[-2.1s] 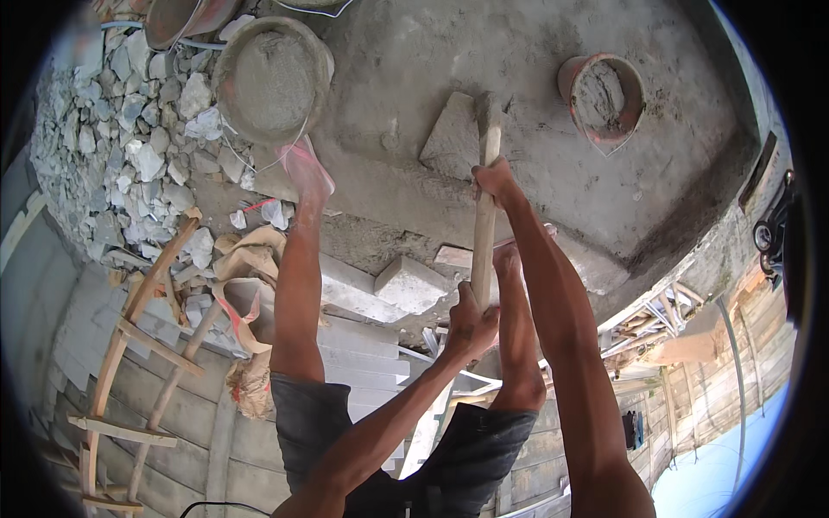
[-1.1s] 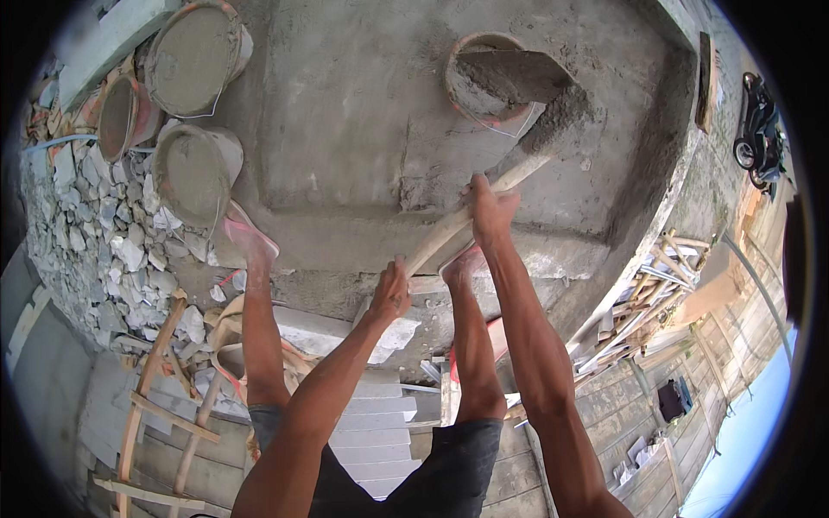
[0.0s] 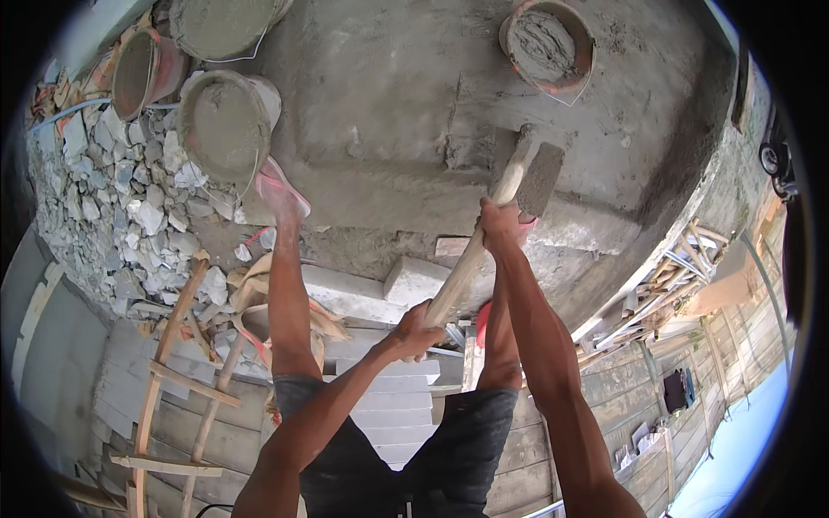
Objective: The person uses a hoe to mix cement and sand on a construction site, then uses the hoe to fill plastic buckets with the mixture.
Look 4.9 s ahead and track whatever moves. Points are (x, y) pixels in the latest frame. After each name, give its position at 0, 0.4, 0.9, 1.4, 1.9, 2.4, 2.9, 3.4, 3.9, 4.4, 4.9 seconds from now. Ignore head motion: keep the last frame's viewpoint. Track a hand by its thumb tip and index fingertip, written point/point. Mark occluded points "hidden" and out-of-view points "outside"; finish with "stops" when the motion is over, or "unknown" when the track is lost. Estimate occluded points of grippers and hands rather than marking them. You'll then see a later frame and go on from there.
wooden-handled hoe: (503, 197) (412, 202) (372, 198) (414, 216) (532, 218) (527, 199) (483, 188) (483, 182) (498, 165) (642, 193) (555, 119)
left hand: (438, 334)/(440, 313) (336, 330)/(335, 311) (271, 287)/(267, 267) (280, 306)/(283, 280) (447, 292)/(451, 256) (460, 251)/(460, 217) (415, 270)/(410, 243) (484, 304)/(472, 293) (543, 276)/(525, 273) (596, 420)/(580, 375) (436, 206)/(430, 192)
right hand: (477, 198)/(488, 199) (393, 200)/(398, 202) (377, 177)/(379, 177) (407, 201)/(407, 205) (542, 195)/(542, 197) (537, 174)/(539, 181) (490, 168)/(489, 173) (469, 175)/(484, 173) (478, 150)/(484, 153) (617, 183)/(618, 185) (536, 114)/(538, 114)

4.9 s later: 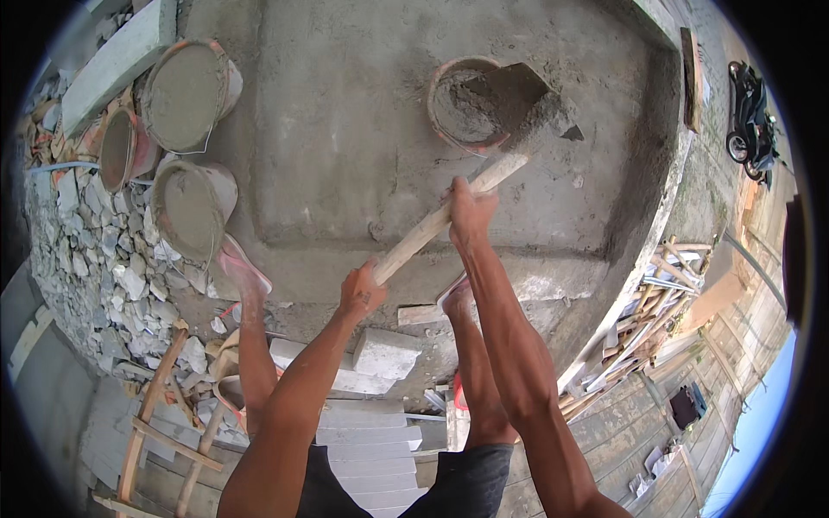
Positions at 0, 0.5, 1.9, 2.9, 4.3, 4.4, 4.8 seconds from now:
wooden-handled hoe: (486, 180) (470, 217) (343, 238) (422, 214) (510, 225) (556, 212) (487, 194)
left hand: (383, 279)/(377, 266) (376, 316)/(375, 300) (380, 355)/(369, 347) (409, 344)/(400, 330) (508, 462)/(481, 419) (490, 444)/(475, 407) (397, 304)/(386, 276)
right hand: (459, 180)/(464, 178) (434, 210)/(444, 204) (327, 220)/(339, 217) (404, 214)/(420, 208) (479, 235)/(488, 223) (512, 235)/(526, 220) (462, 197)/(469, 193)

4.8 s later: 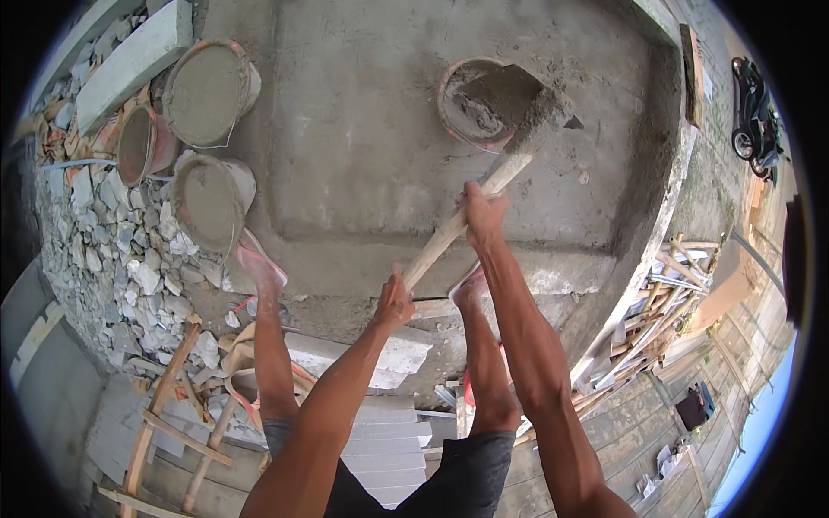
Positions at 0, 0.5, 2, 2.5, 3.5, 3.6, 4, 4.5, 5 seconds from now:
wooden-handled hoe: (492, 184) (552, 250) (480, 242) (458, 249) (500, 191) (491, 210) (389, 214) (402, 206) (385, 201)
reddish plastic bucket with mortar: (475, 104) (475, 104) (475, 104) (475, 104) (475, 104) (475, 104) (475, 104) (497, 99) (465, 174)
left hand: (407, 293)/(396, 266) (441, 331)/(441, 309) (488, 350)/(472, 342) (495, 396)/(471, 384) (390, 292)/(383, 271) (387, 314)/(378, 291) (380, 347)/(373, 334) (409, 278)/(402, 280) (242, 253)/(225, 238)
right hand: (468, 187)/(475, 183) (537, 241)/(541, 238) (463, 232)/(466, 238) (438, 248)/(445, 255) (462, 189)/(466, 190) (450, 211)/(452, 210) (450, 185)/(450, 190) (529, 116)/(518, 121) (514, 167)/(505, 176)

